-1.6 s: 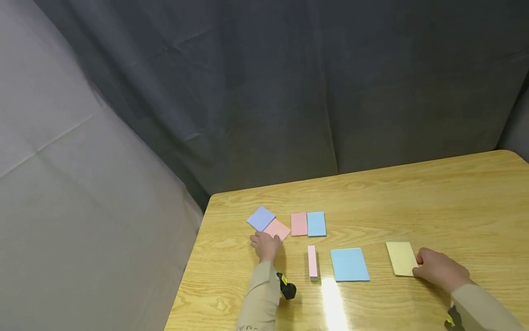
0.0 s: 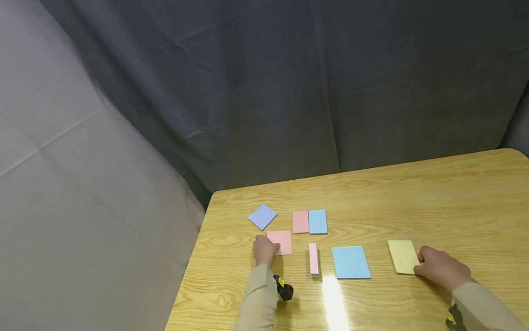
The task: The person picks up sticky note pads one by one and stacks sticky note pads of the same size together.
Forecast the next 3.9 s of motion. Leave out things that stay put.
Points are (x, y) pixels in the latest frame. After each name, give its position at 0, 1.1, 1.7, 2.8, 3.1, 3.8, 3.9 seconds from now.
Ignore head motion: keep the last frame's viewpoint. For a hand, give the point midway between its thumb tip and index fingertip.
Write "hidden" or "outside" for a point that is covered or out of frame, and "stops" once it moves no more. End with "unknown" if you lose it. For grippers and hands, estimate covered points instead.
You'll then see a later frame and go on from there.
pink square sticky note pad: (279, 243) (283, 244) (283, 245) (278, 259) (278, 250) (287, 231) (289, 231)
left hand: (278, 241) (283, 242) (290, 239) (277, 254) (274, 247) (283, 229) (286, 229)

